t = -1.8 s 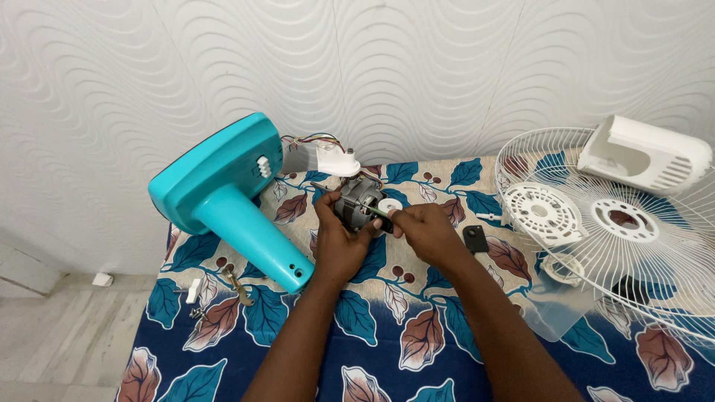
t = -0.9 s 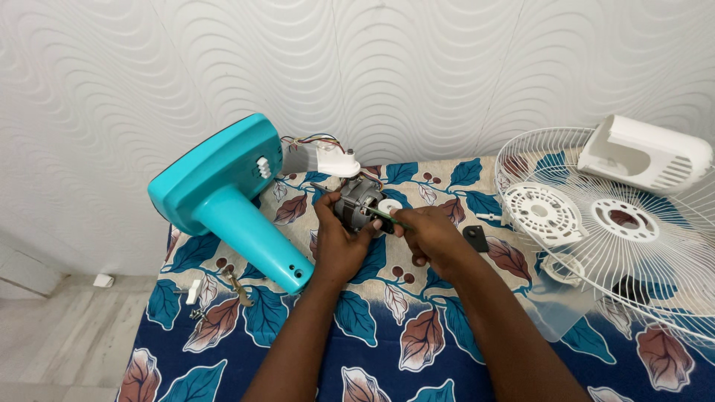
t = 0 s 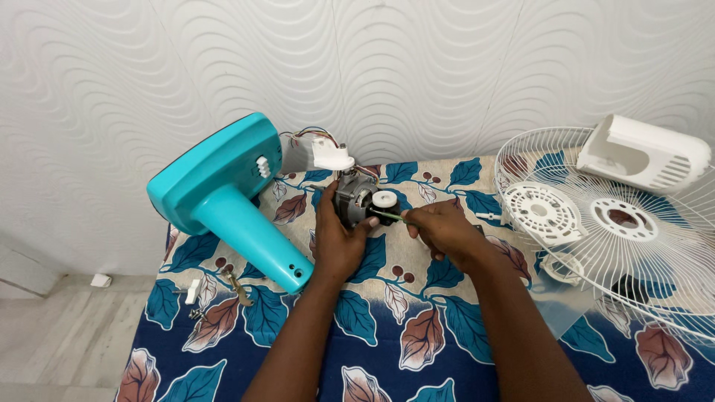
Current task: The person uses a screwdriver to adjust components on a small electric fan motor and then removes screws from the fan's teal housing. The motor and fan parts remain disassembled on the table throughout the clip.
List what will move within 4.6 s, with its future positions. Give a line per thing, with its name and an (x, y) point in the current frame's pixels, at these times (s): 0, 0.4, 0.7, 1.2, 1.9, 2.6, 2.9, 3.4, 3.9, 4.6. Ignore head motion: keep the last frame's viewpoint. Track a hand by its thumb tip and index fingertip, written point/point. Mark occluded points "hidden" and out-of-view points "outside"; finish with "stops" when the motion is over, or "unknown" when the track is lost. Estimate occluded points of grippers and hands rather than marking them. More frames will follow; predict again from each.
left hand: (376, 221)/(334, 182) (371, 219)/(356, 190) (370, 217)/(359, 198) (371, 217)/(364, 198) (373, 217)/(364, 202) stops
right hand: (406, 213)/(416, 235) (404, 211)/(411, 233) (402, 209)/(409, 233) (401, 211)/(408, 234) (394, 217)/(409, 227) (396, 220)/(394, 209) (395, 220)/(396, 217) (400, 209)/(398, 221) (398, 212)/(398, 235) (390, 222)/(392, 215)

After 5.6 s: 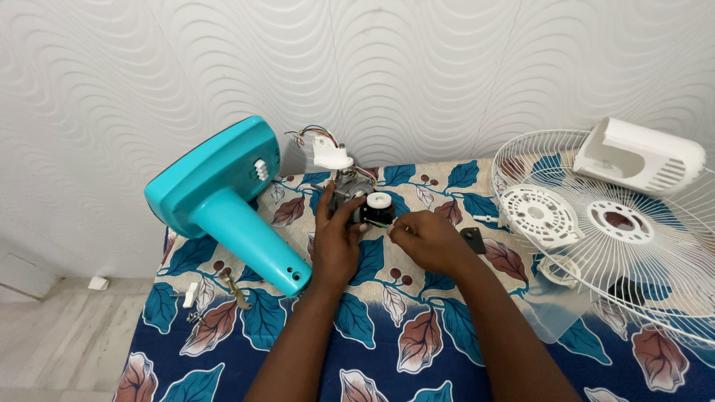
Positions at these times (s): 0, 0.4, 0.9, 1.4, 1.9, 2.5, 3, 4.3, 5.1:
grey fan motor with white bracket and wires: (355, 197) (355, 196) (355, 197) (356, 197) (356, 198) (358, 196) (357, 195) (383, 207) (386, 207)
green-handled screwdriver: (389, 227) (388, 228) (394, 231) (395, 232) (387, 229) (389, 225) (397, 226) (423, 189) (412, 191)
left hand: (361, 227)/(362, 198) (361, 226)/(362, 199) (359, 227)/(364, 199) (361, 227)/(364, 199) (361, 227)/(366, 199) (363, 224)/(366, 198) (363, 226)/(361, 197) (376, 234)/(361, 198) (369, 230)/(364, 199)
right hand: (393, 232)/(395, 236) (396, 233)/(391, 245) (395, 225)/(387, 242) (395, 224)/(390, 243) (392, 226)/(390, 245) (388, 229)/(395, 234) (384, 229)/(397, 230) (405, 224)/(425, 205) (381, 236)/(409, 185)

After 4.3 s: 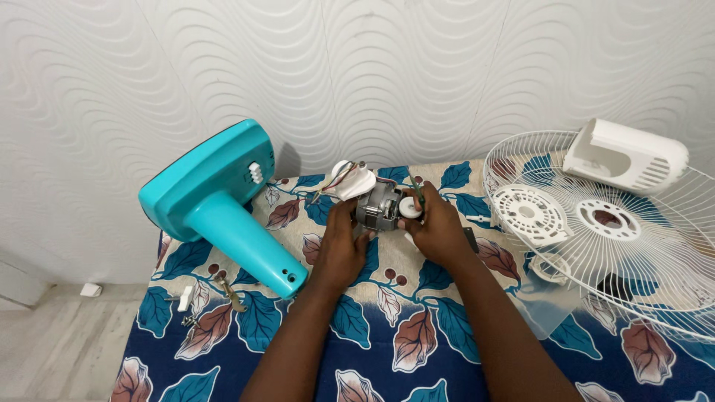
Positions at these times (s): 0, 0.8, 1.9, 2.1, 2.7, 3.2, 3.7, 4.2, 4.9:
grey fan motor with white bracket and wires: (378, 208) (381, 207) (421, 192) stops
green-handled screwdriver: (417, 189) (406, 191) (448, 181) (449, 182) (438, 181) (401, 204) (391, 213) stops
teal fan base with black bottom plate: (216, 197) (216, 197) (216, 197) (216, 197) (216, 197) (221, 194) (215, 186) (217, 148) (272, 174)
left hand: (370, 234)/(355, 199) (364, 230)/(359, 199) (377, 235)/(378, 200) (376, 234)/(377, 202) (335, 220)/(343, 203) (230, 207)/(191, 230) (231, 199)/(211, 204) (243, 188)/(186, 163) (263, 216)/(221, 179)
right hand: (399, 224)/(419, 205) (376, 236)/(402, 186) (411, 209)/(443, 191) (411, 211)/(443, 192) (415, 201)/(443, 175) (393, 207)/(404, 197) (380, 218)/(390, 217) (380, 216)/(390, 213) (372, 220)/(384, 214)

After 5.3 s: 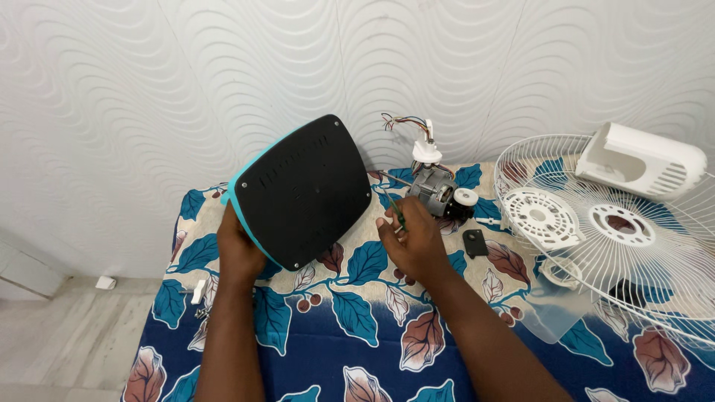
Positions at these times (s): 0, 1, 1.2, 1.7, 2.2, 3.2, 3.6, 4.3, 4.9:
green-handled screwdriver: (398, 213) (387, 213) (385, 221) (399, 224) (399, 233) (405, 223) (409, 220) (392, 227) (399, 237)
teal fan base with black bottom plate: (299, 192) (308, 212) stops
left hand: (278, 216)/(260, 189) (239, 211)/(253, 203) (218, 209)/(247, 202) (277, 241)/(224, 230) (359, 276)/(365, 254) (359, 276)/(365, 263) (368, 279)/(372, 268) outside (383, 271)/(365, 277)
right hand: (379, 223)/(390, 216) (385, 220)/(386, 228) (381, 228)/(381, 232) (397, 230)/(396, 217) (393, 239)/(396, 232) (398, 224)/(405, 217) (401, 221)/(411, 214) (384, 234)/(397, 234) (397, 242)/(399, 232)

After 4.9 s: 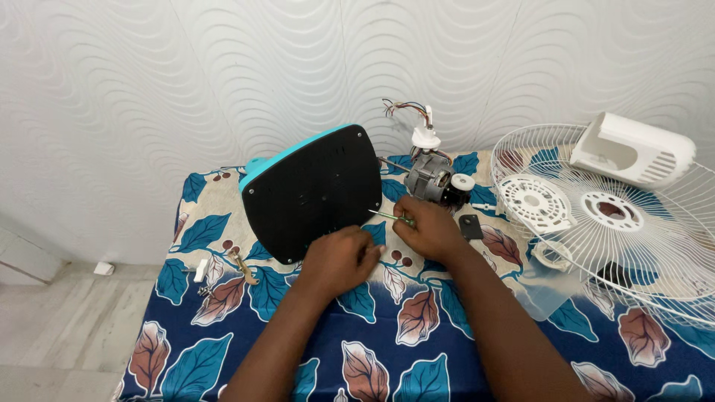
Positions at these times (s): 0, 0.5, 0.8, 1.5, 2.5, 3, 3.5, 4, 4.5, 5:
green-handled screwdriver: (399, 219) (408, 211) (408, 212) (406, 212) (407, 213) (403, 207) (407, 210) (411, 207) (407, 211) (409, 212)
left hand: (383, 250)/(366, 256) (358, 233)/(354, 212) (316, 216)/(313, 205) (268, 198)/(266, 210) (269, 199)/(272, 215) (268, 198)/(271, 214) (268, 199)/(273, 212) (267, 199)/(271, 213) stops
right hand: (397, 223)/(400, 214) (404, 217)/(408, 210) (403, 216)/(406, 210) (399, 212)/(401, 210) (395, 213)/(400, 210) (401, 204)/(400, 200) (397, 206)/(401, 196) (400, 205)/(403, 189) (399, 212)/(401, 192) (402, 219)/(401, 194)

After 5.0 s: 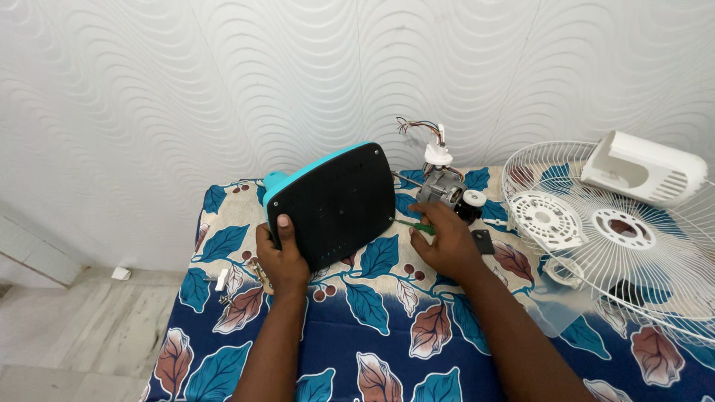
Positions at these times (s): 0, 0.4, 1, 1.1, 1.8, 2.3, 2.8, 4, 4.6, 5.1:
green-handled screwdriver: (420, 227) (420, 227) (418, 226) (415, 227) (405, 225) (406, 227) (393, 220) stops
right hand: (414, 234)/(412, 209) (417, 233)/(411, 209) (411, 231)/(408, 211) (408, 232)/(407, 212) (403, 227)/(411, 224) (403, 232)/(408, 220) (395, 224)/(399, 224) (389, 225)/(401, 222) stops

